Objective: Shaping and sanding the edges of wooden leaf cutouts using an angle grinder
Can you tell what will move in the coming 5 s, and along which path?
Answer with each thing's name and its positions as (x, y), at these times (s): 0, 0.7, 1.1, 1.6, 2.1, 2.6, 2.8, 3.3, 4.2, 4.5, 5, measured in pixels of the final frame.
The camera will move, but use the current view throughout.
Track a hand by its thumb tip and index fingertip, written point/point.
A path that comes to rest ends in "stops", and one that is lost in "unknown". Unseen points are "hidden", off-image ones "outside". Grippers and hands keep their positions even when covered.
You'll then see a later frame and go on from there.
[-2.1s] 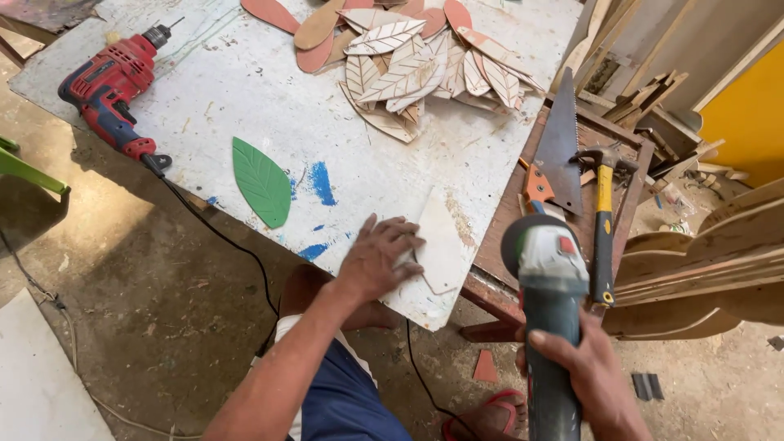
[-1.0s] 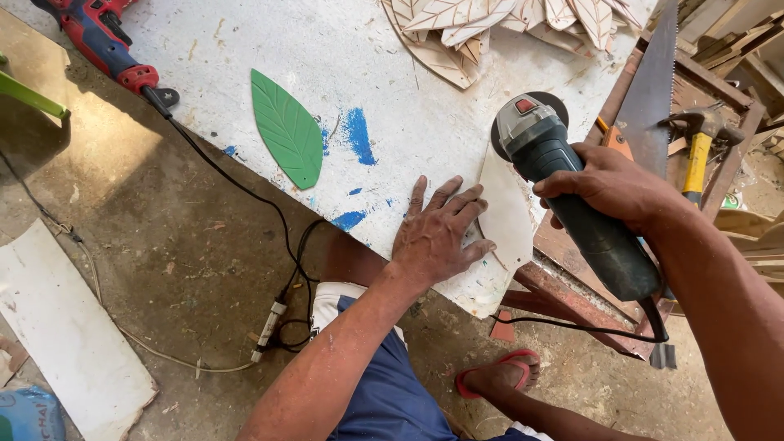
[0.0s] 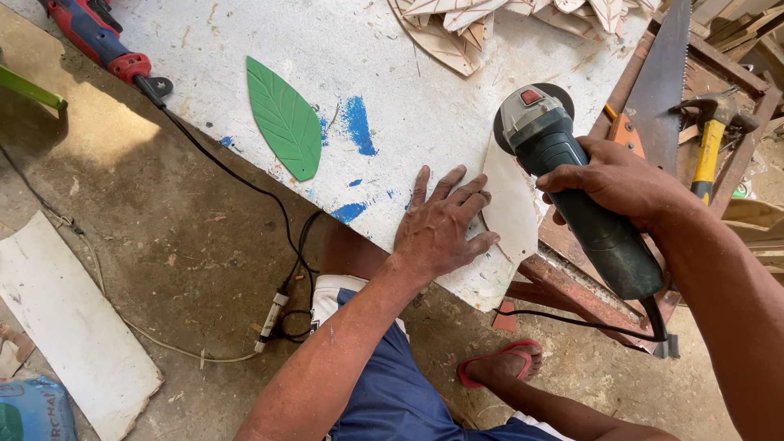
angle grinder: (572, 190) (577, 220) (588, 237) (606, 269) (624, 308) (640, 384) (664, 410) (628, 303) (580, 254) (576, 232) (569, 286)
white wooden leaf cutout: (508, 200) (507, 202) (508, 202) (507, 201) (507, 198) (515, 197) (511, 195) (494, 229) (486, 233) (488, 227) (488, 239)
left hand: (494, 239)/(486, 200) (493, 239)/(483, 204) (495, 238)/(483, 206) (496, 238)/(483, 205) (497, 237)/(484, 203) (499, 230)/(485, 196) (544, 265)/(528, 204) (481, 294)/(481, 251) (478, 284)/(475, 244) stops
right hand: (543, 182)/(549, 172) (546, 213)/(548, 197) (552, 235)/(558, 216) (565, 270)/(566, 247) (588, 320)/(591, 293) outside/(636, 426) outside/(636, 397) (599, 306)/(601, 284) (549, 250)/(553, 231) (551, 237)/(554, 219) (541, 287)/(544, 273)

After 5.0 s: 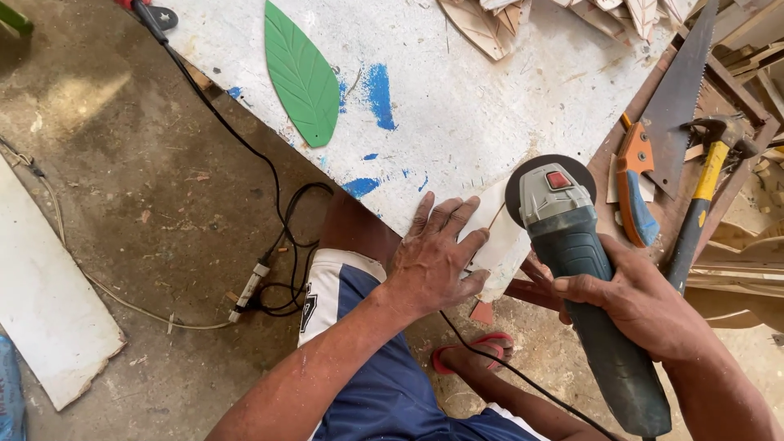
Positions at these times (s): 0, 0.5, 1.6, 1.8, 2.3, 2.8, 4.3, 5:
angle grinder: (583, 284) (580, 270) (565, 305) (561, 293) (566, 260) (555, 318) (553, 319) (538, 290)
white wooden leaf cutout: (500, 230) (500, 231) (490, 246) (489, 235) (494, 226) (490, 225) (478, 235) (473, 239)
left hand: (483, 276)/(484, 235) (477, 274)/(483, 234) (478, 268)/(474, 236) (478, 268)/(475, 235) (478, 263)/(482, 224) (478, 258)/(468, 243) (467, 258)/(462, 251) (465, 260)/(460, 255)
right hand: (555, 283)/(557, 269) (551, 270)/(555, 253) (537, 299)/(542, 285) (532, 290)/(541, 276) (545, 266)/(549, 233) (529, 319)/(533, 300) (526, 325)/(531, 299) (506, 298)/(518, 274)

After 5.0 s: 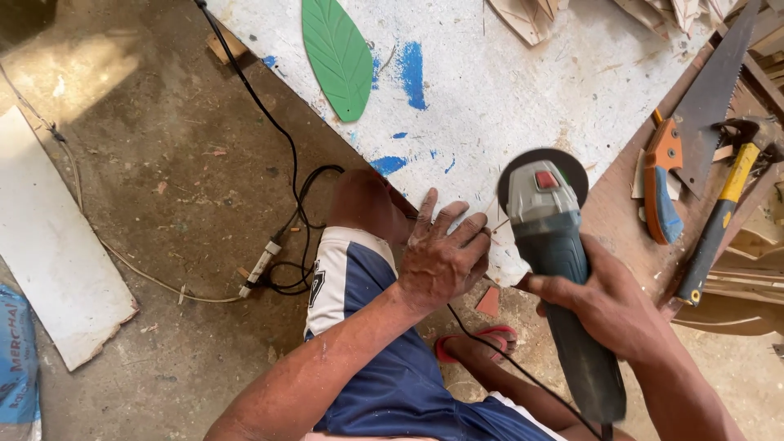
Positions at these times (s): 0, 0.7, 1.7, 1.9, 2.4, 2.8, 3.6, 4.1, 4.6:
angle grinder: (561, 276) (594, 334) (585, 304) (587, 310) (716, 376) (748, 404) (603, 357) (553, 305) (551, 310)
white wooden leaf cutout: (496, 223) (527, 196) (522, 191) (525, 190) (539, 196) (563, 183) (501, 261) (480, 257) (475, 251)
left hand: (487, 243)/(482, 237) (495, 237)/(487, 215) (495, 231)/(489, 225) (496, 232)/(490, 223) (496, 167)/(498, 157) (551, 215)/(532, 141) (481, 259)/(473, 264) (477, 260)/(471, 294) (478, 261)/(473, 298)
right hand: (529, 282)/(541, 260) (569, 335)/(569, 298) (561, 307)/(555, 281) (561, 311)/(559, 288) (699, 401)/(671, 358) (723, 424)/(728, 377) (592, 385)/(576, 334) (532, 309)/(529, 283) (526, 310)/(520, 259)

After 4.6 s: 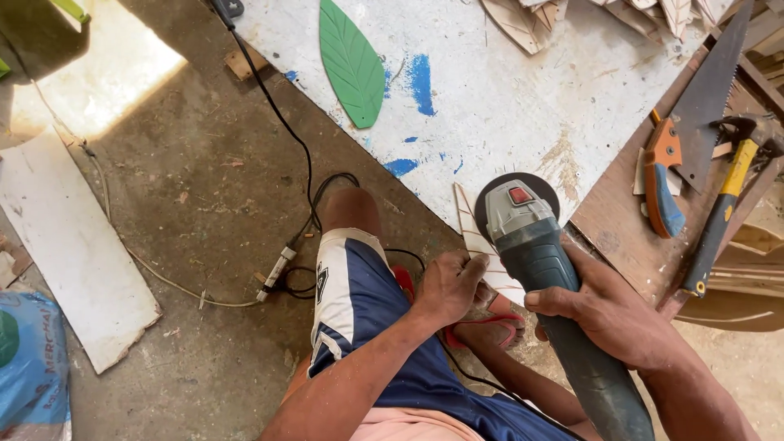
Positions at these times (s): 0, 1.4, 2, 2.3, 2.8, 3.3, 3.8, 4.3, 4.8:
angle grinder: (554, 296) (567, 315) (551, 287) (586, 317) (573, 326) (557, 290) (584, 335) (578, 330) (589, 302)
white wooden leaf cutout: (481, 245) (486, 248) (487, 245) (490, 232) (485, 229) (488, 229) (485, 225) stops
left hand: (485, 256)/(480, 291) (492, 277)/(491, 306) (494, 275)/(496, 303) (488, 258)/(472, 285) (487, 256)/(482, 283) (488, 256)/(491, 289) (478, 235)/(463, 264) stops
right hand: (530, 297)/(524, 251) (546, 319)/(540, 262) (527, 272)/(530, 266) (560, 311)/(550, 286) (550, 318)/(545, 294) (534, 271)/(541, 268) (563, 335)/(558, 309) (554, 324)/(551, 297) (567, 294)/(573, 283)

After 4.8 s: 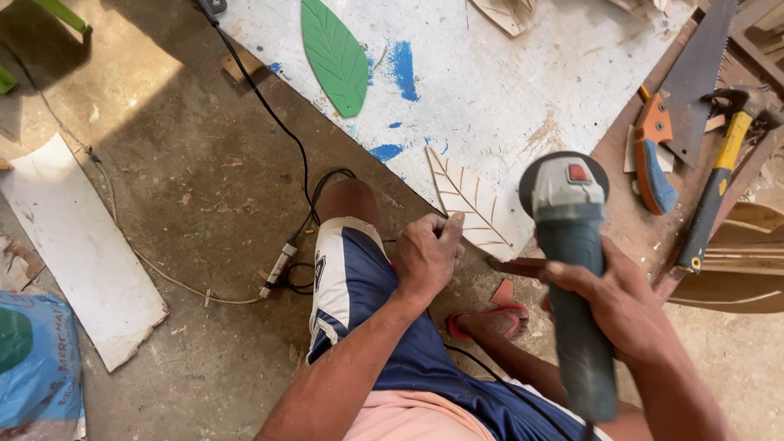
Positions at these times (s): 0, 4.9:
left hand: (461, 214)/(453, 246) outside

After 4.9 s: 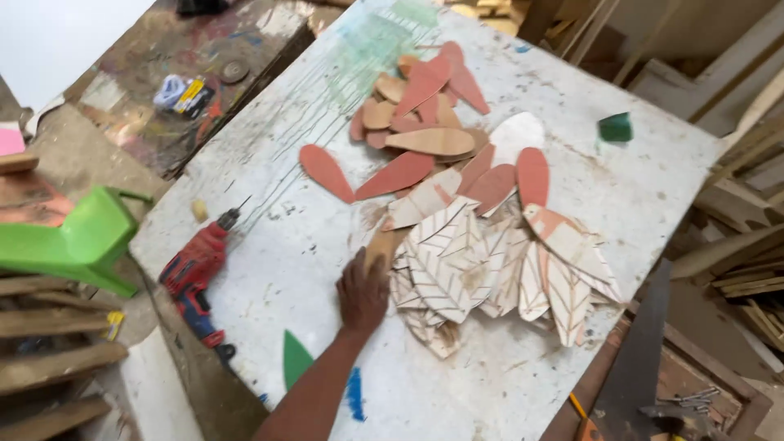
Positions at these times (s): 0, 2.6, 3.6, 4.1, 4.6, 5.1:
angle grinder: hidden (421, 348) (367, 292) (367, 297) (370, 291) (371, 307)
red wooden petal cutout: hidden hidden (339, 203) (352, 200) (353, 209) (348, 225)
left hand: (382, 274)/(382, 255) (403, 156)/(412, 146) (357, 211)/(352, 212) (354, 211)/(357, 208) (362, 213)/(358, 217) (349, 246)/(335, 246)

